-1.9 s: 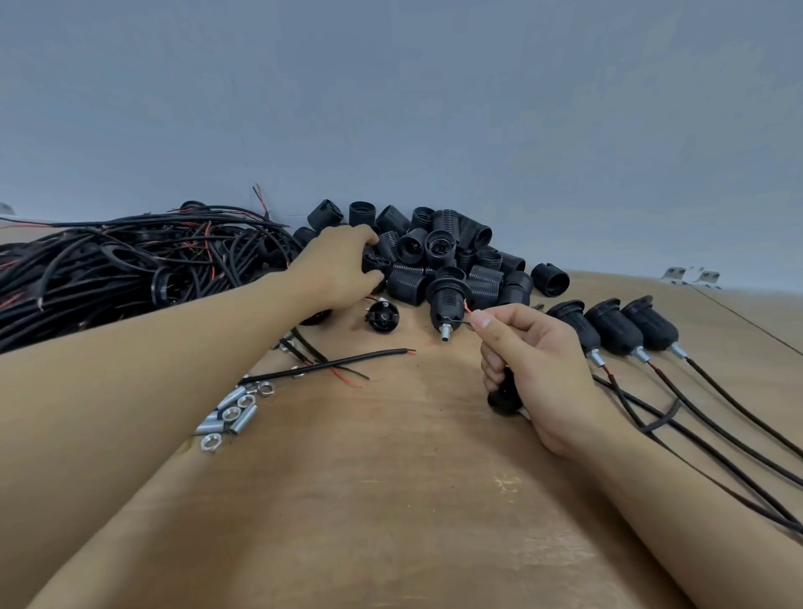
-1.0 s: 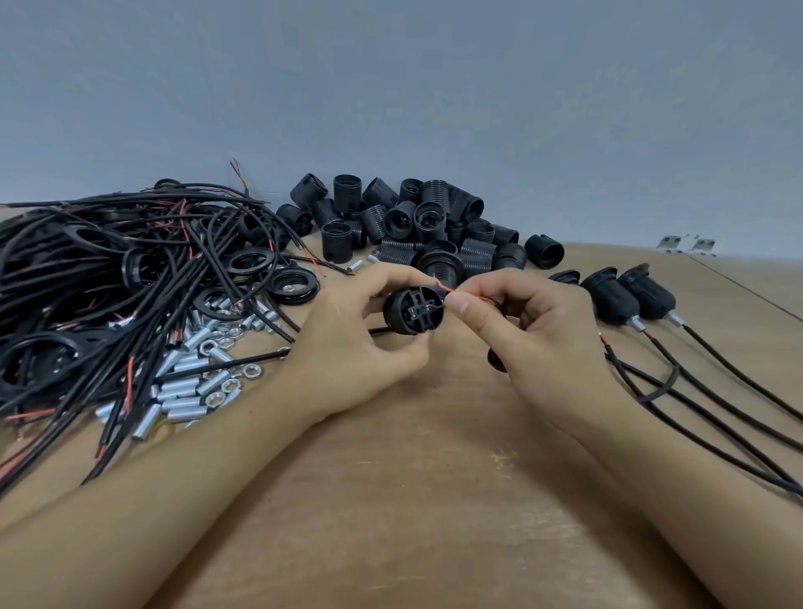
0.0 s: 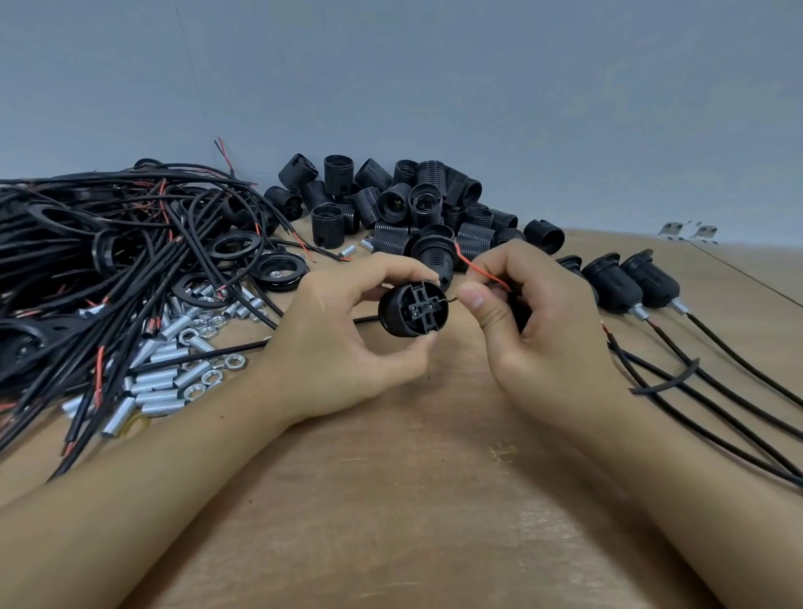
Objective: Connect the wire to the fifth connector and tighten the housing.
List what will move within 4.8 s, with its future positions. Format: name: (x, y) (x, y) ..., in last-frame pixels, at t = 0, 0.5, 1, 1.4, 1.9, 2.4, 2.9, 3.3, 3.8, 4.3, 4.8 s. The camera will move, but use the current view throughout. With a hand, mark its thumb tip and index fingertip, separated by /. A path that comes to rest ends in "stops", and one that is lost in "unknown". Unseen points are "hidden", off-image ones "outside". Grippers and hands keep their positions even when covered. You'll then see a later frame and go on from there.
black threaded socket body: (413, 309) (417, 320) (414, 323) (415, 323) (416, 327) (414, 310) (409, 302) (410, 307) (415, 318) (403, 315) (410, 327)
black cable with end cap: (518, 308) (516, 310) (512, 308) (516, 308) (510, 310) (509, 316) (512, 317) (514, 314) (515, 318) (497, 329) (490, 331)
left hand: (429, 333)/(434, 278) (434, 342)/(437, 289) (434, 342)/(438, 293) (436, 342)/(440, 293) (438, 345)/(442, 295) (439, 321)/(443, 279) (439, 317)/(448, 268) (441, 316)/(441, 271) (443, 338)/(444, 286) (437, 332)/(436, 284) (441, 342)/(437, 297)
right hand: (467, 283)/(468, 296) (465, 288)/(466, 296) (464, 295)/(464, 301) (467, 294)/(466, 298) (462, 302)/(461, 306) (444, 286)/(448, 296) (451, 278)/(437, 293) (443, 292)/(435, 292) (460, 315)/(462, 329) (437, 307)/(449, 321) (437, 314)/(446, 327)

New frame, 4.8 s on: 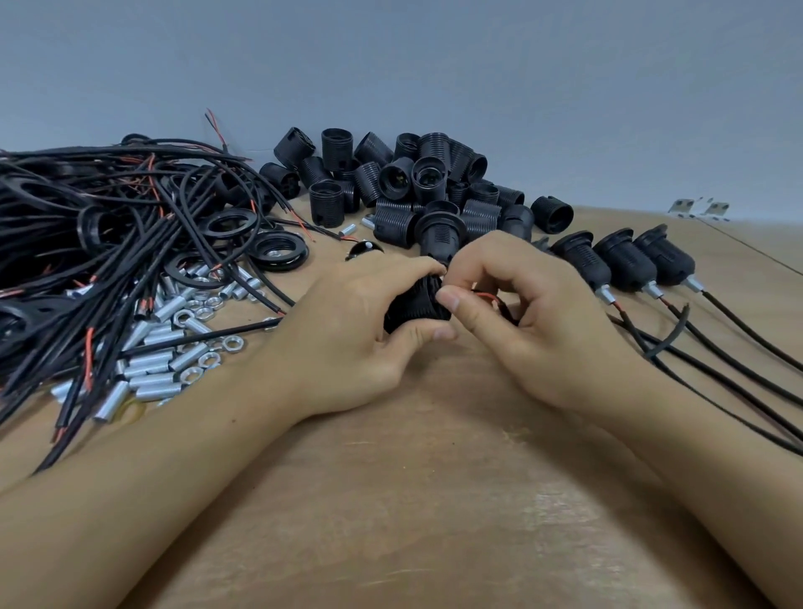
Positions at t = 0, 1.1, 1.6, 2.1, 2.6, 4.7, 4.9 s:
black threaded socket body: (417, 305) (399, 292) (424, 301) (429, 296) (407, 287) (416, 326) (409, 320)
black cable with end cap: (502, 308) (489, 303) (480, 307) (483, 305) (458, 308) (455, 327) (445, 325)
left hand: (450, 321)/(445, 274) (433, 329)/(416, 264) (463, 342)/(454, 265) (474, 312)/(456, 282) (425, 227)/(415, 289) unknown
right hand: (446, 291)/(455, 304) (482, 314)/(467, 258) (476, 279)/(460, 275) (473, 248)/(459, 311) (457, 264)/(434, 316) (432, 361)/(412, 363) (418, 352)/(417, 357)

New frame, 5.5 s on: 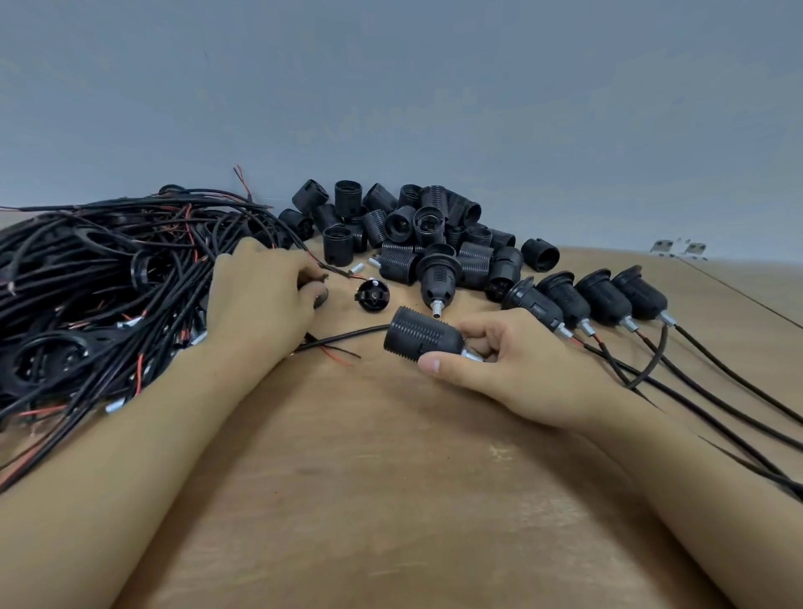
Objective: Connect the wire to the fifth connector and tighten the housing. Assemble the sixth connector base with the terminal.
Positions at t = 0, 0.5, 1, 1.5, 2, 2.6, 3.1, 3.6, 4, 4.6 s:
black threaded socket body: (412, 334) (426, 307) (428, 311) (430, 301) (434, 305) (609, 187) (588, 262) (590, 266) stops
black cable with end cap: (448, 343) (463, 320) (463, 325) (465, 314) (464, 315) (630, 217) (602, 280) (604, 289) (607, 297) (607, 297)
black plastic flange ring: (353, 290) (399, 293) (403, 300) (411, 293) (415, 298) (597, 168) (580, 249) (583, 253) stops
left hand: (318, 281)/(323, 274) (402, 277)/(400, 302) (413, 297)/(423, 273) (351, 235)/(366, 257) (307, 208)/(358, 241) (360, 252)/(384, 261) (368, 309)/(371, 294) (316, 289)/(309, 279) (316, 302)/(329, 295) (301, 276)/(321, 270)
right hand: (425, 359)/(433, 364) (436, 338)/(433, 313) (434, 342)/(431, 318) (437, 329)/(432, 313) (440, 331)/(431, 311) (592, 210)/(620, 182) (596, 274)/(628, 295) (523, 265)/(529, 237) (480, 294)/(476, 265) (480, 294)/(473, 270)

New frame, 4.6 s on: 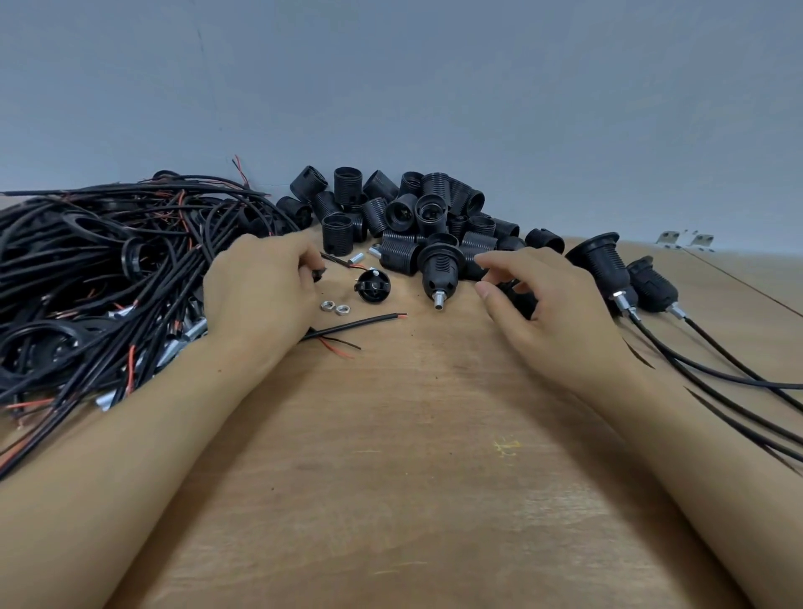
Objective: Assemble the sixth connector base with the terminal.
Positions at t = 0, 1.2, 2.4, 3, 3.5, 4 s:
small silver hex nut: hidden hidden (357, 282) (424, 291) (421, 299) (428, 302)
left hand: (299, 264)/(320, 259) (306, 304)/(338, 291) (340, 290)/(353, 286) (420, 298)/(419, 280) (415, 300)/(429, 288) (420, 320)/(426, 287)
right hand: (485, 284)/(477, 259) (375, 242)/(361, 251) (455, 299)/(457, 296) (442, 304)/(444, 293) (444, 308)/(435, 293) (447, 292)/(438, 317)

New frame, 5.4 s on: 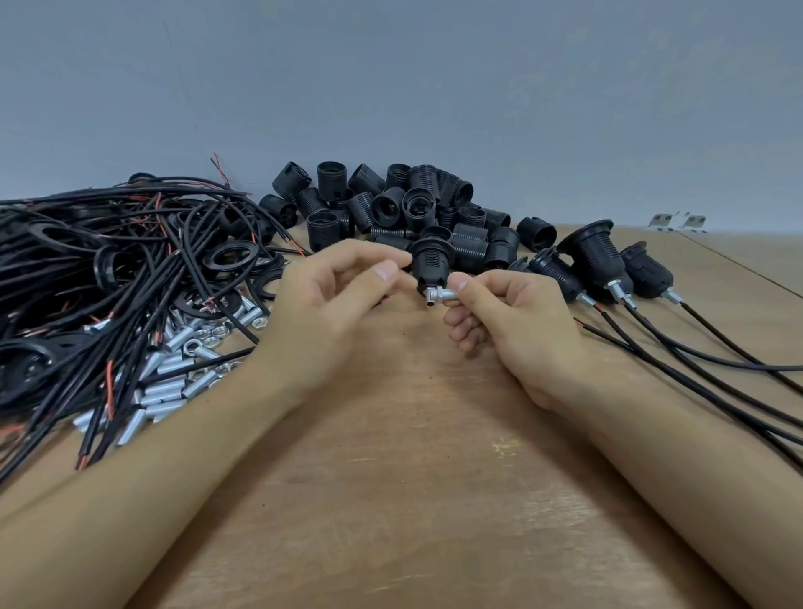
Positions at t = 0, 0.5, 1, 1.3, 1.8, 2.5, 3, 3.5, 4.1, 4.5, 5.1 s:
small silver hex nut: (434, 294) (441, 293) (448, 291) (445, 293) (442, 294) (446, 293) (449, 295) (453, 294) (450, 297) stops
black domed socket cap: hidden hidden (379, 286) (367, 294) (360, 278) (255, 269) stops
pile of black cables: (113, 283) (113, 283) (113, 283) (113, 283) (113, 283) (113, 283) (10, 299) outside outside outside (2, 332)
left hand: (396, 266)/(416, 258) (436, 301)/(440, 269) (382, 319)/(396, 282) (370, 308)/(373, 282) (345, 276)/(366, 251) (253, 274)/(269, 263) (231, 267)/(215, 263) (212, 249)/(204, 216) (181, 261)/(151, 247) (229, 259)/(213, 238) (155, 266)/(120, 269)
right hand: (452, 276)/(447, 305) (449, 276)/(443, 307) (458, 271)/(454, 300) (455, 274)/(452, 299) stops

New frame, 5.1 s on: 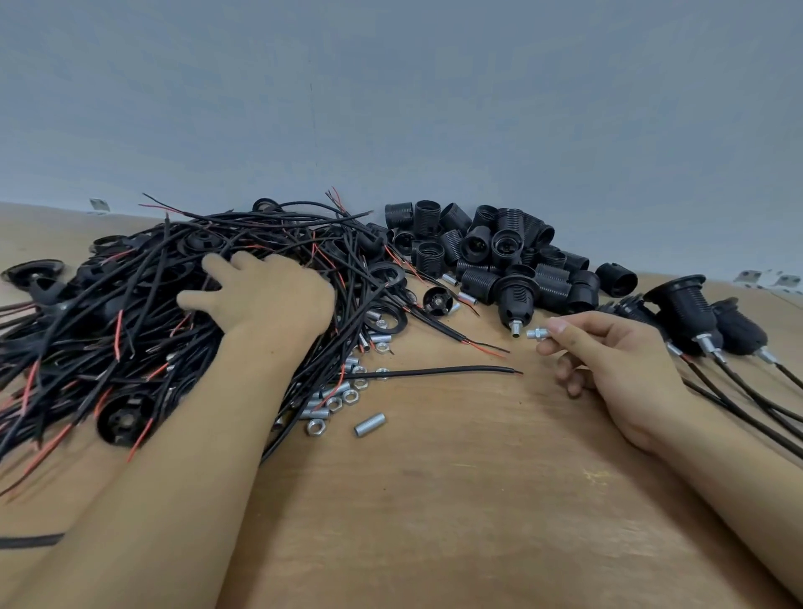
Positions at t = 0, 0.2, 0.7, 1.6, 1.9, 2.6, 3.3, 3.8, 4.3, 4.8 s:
black domed socket cap: hidden hidden hidden hidden hidden (348, 277) (507, 322) (514, 324) stops
pile of black cables: (194, 320) (196, 318) (207, 314) (207, 312) (207, 312) (209, 310) (256, 308) stops
left hand: (290, 279)/(258, 278) (286, 300)/(259, 286) (312, 253)/(305, 209) (355, 265)/(321, 266) (318, 227)/(313, 226) (346, 286)/(354, 252) (502, 332)/(501, 305) (515, 347)/(514, 307) (518, 341)/(513, 306) (523, 348)/(520, 309)
right hand: (548, 321)/(542, 329) (549, 320)/(541, 329) (548, 321)/(542, 330) (549, 321)/(542, 330) (548, 321)/(543, 330) (548, 320)/(542, 329) (537, 332)/(535, 312) (540, 323)/(532, 350) (559, 301)/(532, 361) (564, 296)/(531, 369)

